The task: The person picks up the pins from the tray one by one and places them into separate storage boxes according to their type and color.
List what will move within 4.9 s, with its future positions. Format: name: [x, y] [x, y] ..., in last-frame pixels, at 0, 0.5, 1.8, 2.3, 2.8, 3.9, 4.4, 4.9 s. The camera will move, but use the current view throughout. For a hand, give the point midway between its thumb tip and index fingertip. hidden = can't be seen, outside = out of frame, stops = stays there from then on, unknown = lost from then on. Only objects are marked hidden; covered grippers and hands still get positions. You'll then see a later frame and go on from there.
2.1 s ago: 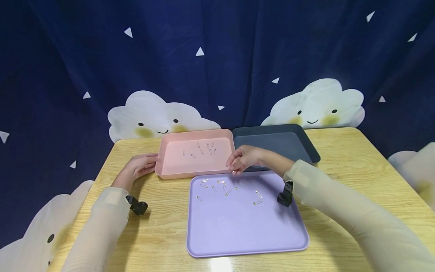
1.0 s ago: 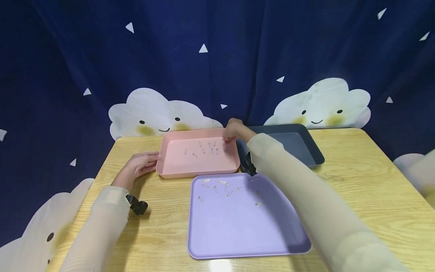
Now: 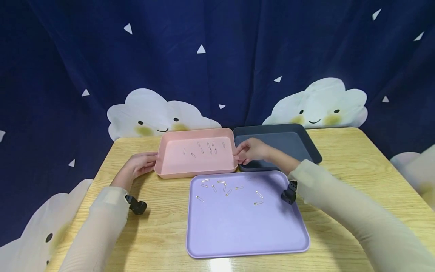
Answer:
silver safety pin: [251, 179] [251, 179] hidden hidden hidden [260, 189] [258, 191] [252, 188]
right hand: [237, 158] [251, 172] [261, 188] [262, 187] [265, 188] [262, 189] [259, 190] [252, 185]

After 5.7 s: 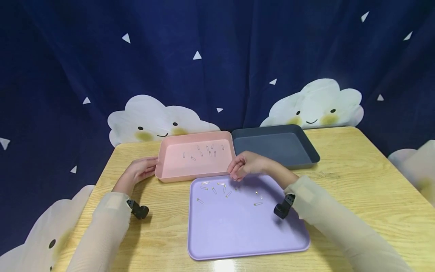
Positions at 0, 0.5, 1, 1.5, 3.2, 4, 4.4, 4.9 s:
silver safety pin: [234, 179] [224, 163] [221, 156] stops
left hand: [161, 159] [161, 159] [161, 159] [162, 159] [226, 171] [259, 201] [261, 203] [259, 207]
right hand: [233, 176] [225, 161] [222, 153] [223, 148] [317, 136] [313, 139] stops

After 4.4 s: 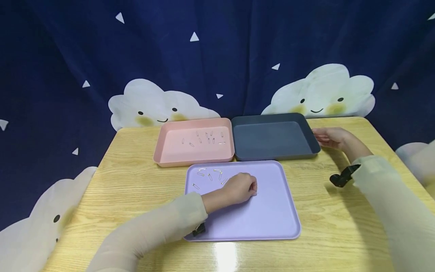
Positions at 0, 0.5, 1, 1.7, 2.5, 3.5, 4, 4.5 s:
gold safety pin: hidden hidden [253, 199] [251, 168] [257, 138] [261, 131] stops
left hand: [257, 193] [253, 196] [259, 196] [259, 164] [262, 136] [263, 131] [261, 168] [256, 186]

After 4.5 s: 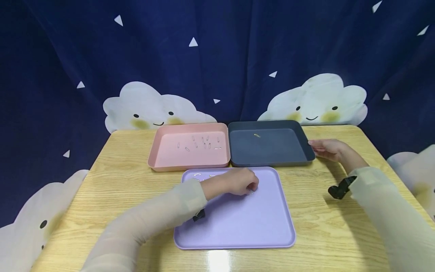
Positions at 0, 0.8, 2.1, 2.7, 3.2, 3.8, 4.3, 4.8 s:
gold safety pin: hidden hidden [254, 175] [249, 149] [246, 137] stops
left hand: [252, 192] [255, 199] [263, 174] [256, 147] [250, 136] [245, 133] [238, 151] [236, 176]

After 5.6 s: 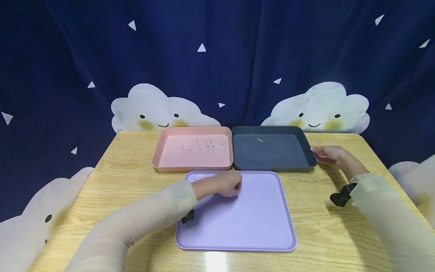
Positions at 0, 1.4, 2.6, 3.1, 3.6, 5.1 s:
gold safety pin: hidden [251, 156] [256, 143] [264, 146] stops
gold safety pin: [220, 191] [220, 191] [220, 191] [220, 191] hidden [236, 203]
left hand: [239, 191] [259, 153] [261, 140] [248, 163] [229, 187] [237, 201]

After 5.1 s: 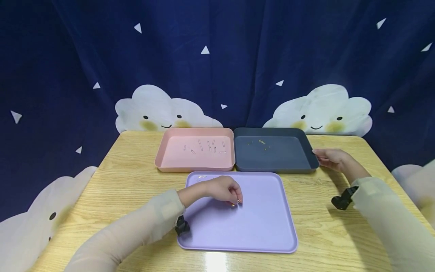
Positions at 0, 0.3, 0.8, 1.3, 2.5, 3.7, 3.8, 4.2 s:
gold safety pin: [238, 203] [241, 200] [247, 188] [253, 166] [253, 144] [255, 148] stops
left hand: [239, 202] [242, 200] [252, 187] [261, 165] [259, 141] [224, 185] [223, 186] [229, 190]

